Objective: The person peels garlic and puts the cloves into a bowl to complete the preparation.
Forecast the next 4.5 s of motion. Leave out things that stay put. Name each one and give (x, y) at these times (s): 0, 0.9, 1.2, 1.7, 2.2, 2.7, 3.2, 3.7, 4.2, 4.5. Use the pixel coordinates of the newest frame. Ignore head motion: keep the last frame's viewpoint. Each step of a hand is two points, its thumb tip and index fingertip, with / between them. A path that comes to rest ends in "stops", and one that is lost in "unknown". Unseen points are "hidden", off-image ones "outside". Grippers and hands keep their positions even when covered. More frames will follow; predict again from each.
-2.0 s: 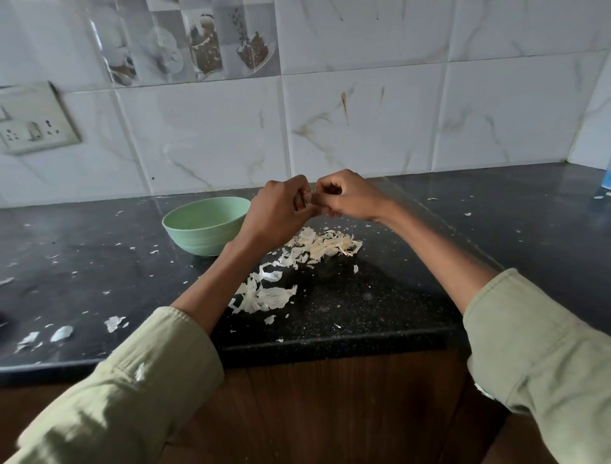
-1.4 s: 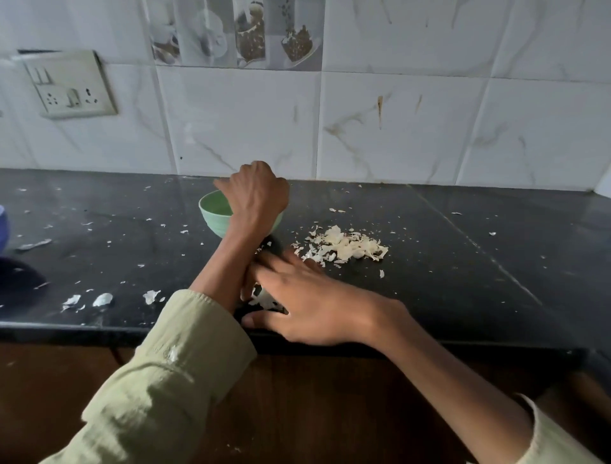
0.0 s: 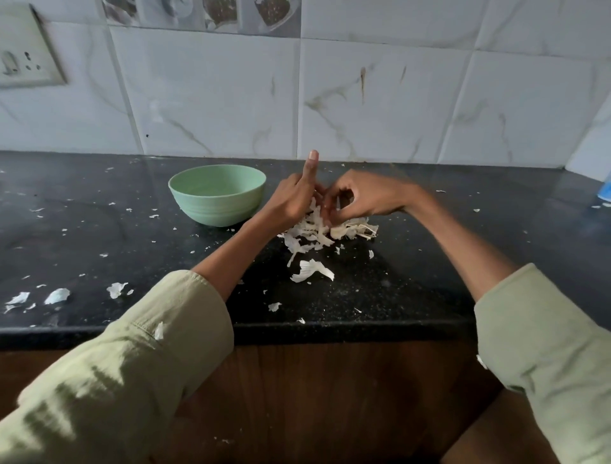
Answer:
garlic clove: hidden hidden hidden (340, 192) (341, 188) (338, 181) (335, 172) hidden hidden hidden
pile of papery garlic skins: (315, 230) (315, 236) (323, 223) (328, 225) stops
left hand: (315, 151)/(331, 202) (322, 158)/(311, 212) (316, 153)/(324, 202) (323, 199)/(328, 192) (343, 191)/(331, 190) (330, 187)/(328, 183) (330, 182)/(326, 178) (319, 191)/(320, 189) stops
right hand: (329, 224)/(327, 220) (314, 235)/(313, 226) (329, 206)/(329, 203) (347, 193)/(337, 188) (347, 189)/(344, 184) (347, 181)/(338, 174) (342, 177)/(344, 172) (355, 204)/(355, 201) (360, 163)/(360, 166) (346, 205)/(350, 202)

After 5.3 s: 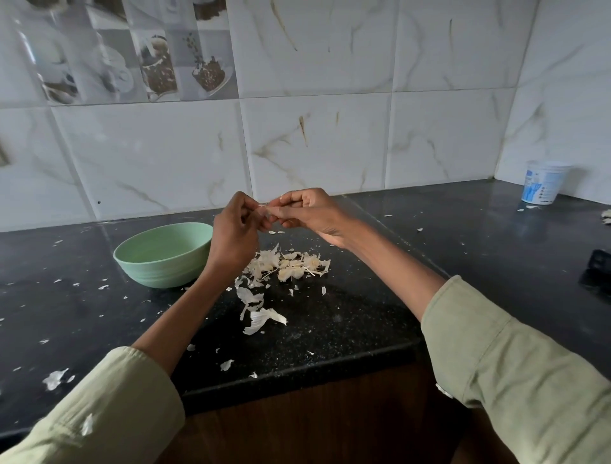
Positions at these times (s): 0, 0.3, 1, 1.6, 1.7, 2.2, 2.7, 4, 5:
garlic clove: (264, 209) (264, 211) (265, 210) (270, 207) (270, 207) (269, 209) (272, 208) (278, 213) (278, 208)
left hand: (260, 208)/(259, 214) (257, 210)/(256, 214) (253, 214)/(256, 212) (257, 206)/(264, 214) (255, 206)/(262, 214) (260, 208)/(262, 217) (279, 211)/(271, 217) (282, 220)/(275, 226) (279, 215)/(281, 219)
right hand: (273, 214)/(271, 210) (270, 218)/(272, 213) (272, 218)/(272, 211) (279, 213)/(273, 212) (280, 217)/(272, 212) (272, 212)/(272, 209) (278, 207)/(280, 205) (284, 212)/(280, 216) (284, 202)/(282, 205)

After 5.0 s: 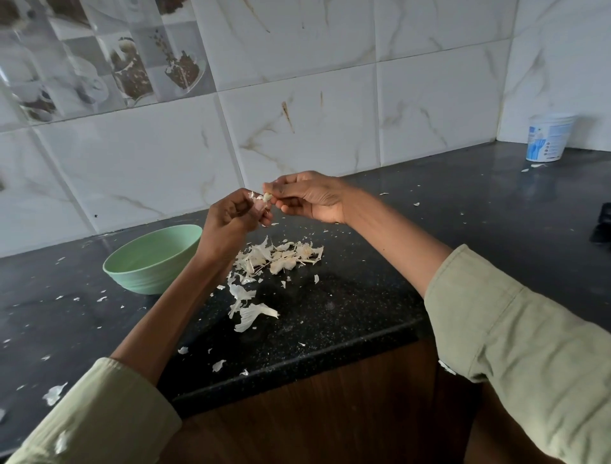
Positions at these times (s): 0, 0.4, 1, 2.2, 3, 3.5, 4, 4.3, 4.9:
garlic clove: (262, 200) (251, 203) (257, 204) (251, 207) (264, 211) (254, 205) stops
left hand: (263, 207)/(266, 211) (257, 203)/(257, 212) (262, 206)/(260, 210) (256, 202)/(253, 219) (259, 215)/(265, 215) (255, 204)/(258, 218) (254, 208)/(259, 222) (253, 213)/(254, 222) (244, 209)/(248, 220)
right hand: (266, 193)/(266, 197) (260, 201)/(264, 195) (270, 202)/(263, 207) (276, 196)/(271, 202) (276, 211)/(281, 203) (261, 211)/(265, 204) (263, 211)/(267, 207) (258, 216)/(268, 214) (251, 210)/(262, 210)

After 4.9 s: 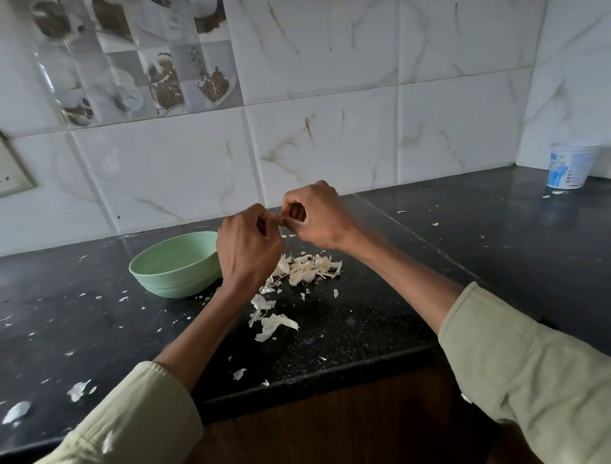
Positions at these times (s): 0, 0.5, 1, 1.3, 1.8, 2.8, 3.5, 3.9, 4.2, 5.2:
garlic clove: (278, 220) (269, 213) (253, 204) hidden hidden hidden hidden hidden hidden hidden
garlic clove: hidden hidden hidden hidden hidden (291, 242) (292, 235) (292, 229) (289, 233) (283, 239)
left hand: (268, 219)/(270, 231) (260, 202)/(267, 214) (258, 202)/(252, 206) (205, 213)/(206, 232) (205, 235)/(199, 244) (277, 236)/(279, 249) (284, 236)/(286, 246) (291, 234)/(285, 237) (292, 238)/(283, 239) (280, 241)/(283, 242)
right hand: (274, 221)/(285, 222) (274, 226)/(276, 221) (310, 249)/(304, 241) (313, 237)/(302, 242) (300, 259)/(298, 249) (292, 250)/(295, 249) (294, 239)/(298, 231) (298, 229)/(294, 224) (294, 230)/(301, 229) (311, 210)/(312, 217)

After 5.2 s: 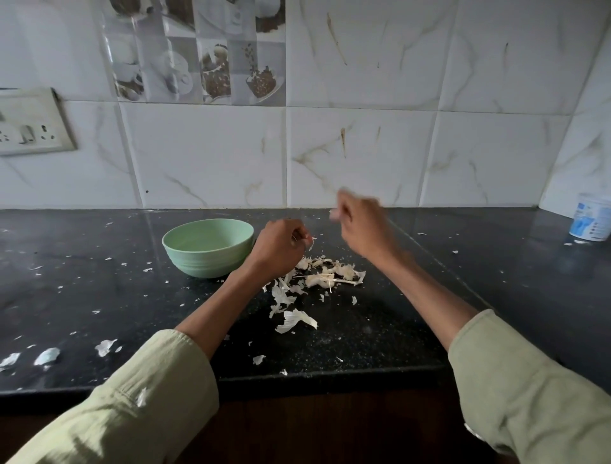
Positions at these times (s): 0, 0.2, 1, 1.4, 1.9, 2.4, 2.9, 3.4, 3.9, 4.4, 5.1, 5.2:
garlic clove: (308, 239) (311, 240) (321, 233) (310, 235) (311, 236) (311, 225) (310, 219) (313, 216) stops
left hand: (304, 240)/(307, 242) (306, 242)/(309, 245) (320, 244)/(311, 234) (307, 237)/(308, 235) (307, 238)/(310, 236) (312, 226)/(306, 231) (312, 221)/(306, 225) (311, 217)/(304, 222) (313, 219)/(307, 224) (314, 211)/(312, 223) (307, 216)/(307, 222) (308, 216)/(307, 222)
right hand: (339, 216)/(341, 223) (339, 250)/(345, 249) (320, 232)/(326, 241) (339, 228)/(340, 232) (335, 250)/(343, 258) (315, 220)/(319, 238) (313, 210)/(321, 241) (316, 223)/(314, 222) (316, 217)/(316, 216) (319, 220)/(318, 210) (318, 215)/(318, 211) (318, 214)/(318, 212)

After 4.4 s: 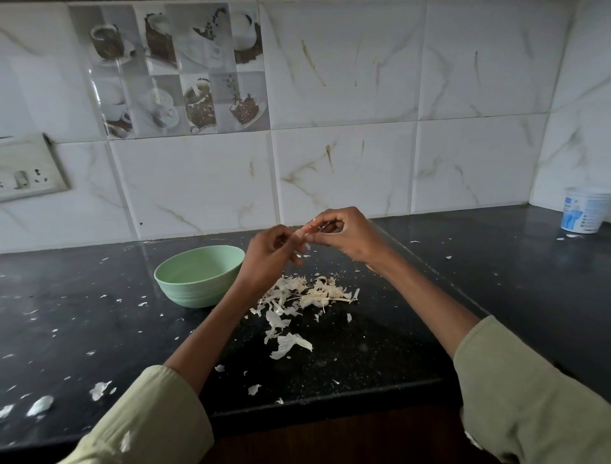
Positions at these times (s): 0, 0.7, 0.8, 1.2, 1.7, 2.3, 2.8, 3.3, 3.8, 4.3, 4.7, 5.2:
left hand: (302, 232)/(302, 243) (296, 237)/(297, 243) (296, 237)/(296, 243) (298, 238)/(298, 240) (290, 237)/(291, 241) (294, 238)/(293, 232) (290, 236)/(292, 236) (295, 237)/(296, 240) (291, 239)/(296, 242) (285, 237)/(291, 241) (283, 229)/(294, 246) (285, 243)/(292, 251)
right hand: (308, 240)/(307, 230) (307, 235)/(307, 231) (306, 234)/(307, 232) (305, 233)/(307, 236) (296, 248)/(301, 244) (302, 242)/(304, 240) (301, 238)/(303, 239) (301, 245)/(311, 242) (299, 248)/(306, 237) (300, 244)/(301, 232) (303, 241)/(312, 230) (299, 246)/(295, 221)

